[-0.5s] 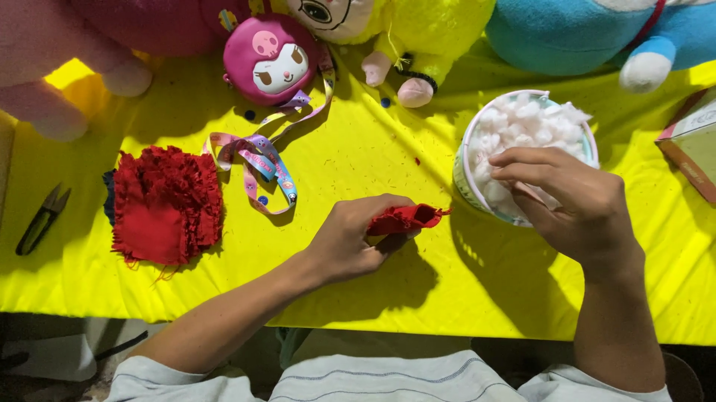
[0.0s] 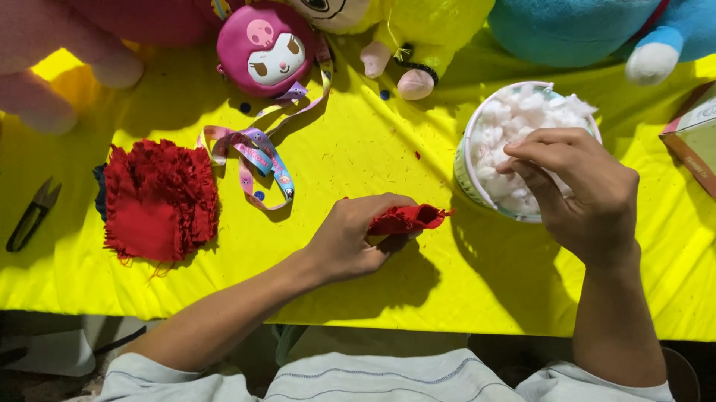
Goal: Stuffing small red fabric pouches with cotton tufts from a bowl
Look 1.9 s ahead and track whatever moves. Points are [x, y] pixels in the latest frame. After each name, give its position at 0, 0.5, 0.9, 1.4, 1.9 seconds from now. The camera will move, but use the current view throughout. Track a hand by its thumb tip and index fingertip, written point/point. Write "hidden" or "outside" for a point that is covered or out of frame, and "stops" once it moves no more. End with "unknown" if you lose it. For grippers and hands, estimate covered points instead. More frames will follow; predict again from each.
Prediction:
small red fabric pouch: [406, 219] [408, 220] [416, 230] [408, 242] [406, 241]
small white cotton tuft: hidden [500, 159] [474, 196] [436, 251] [431, 240]
left hand: [408, 240]/[417, 209] [415, 240]/[420, 212] [416, 250]/[428, 230] [419, 261]/[436, 232] [421, 262]/[435, 232]
right hand: [511, 162]/[514, 152] [511, 170]/[521, 154] [470, 220]/[481, 205] [435, 253]/[438, 260] [435, 243]/[434, 243]

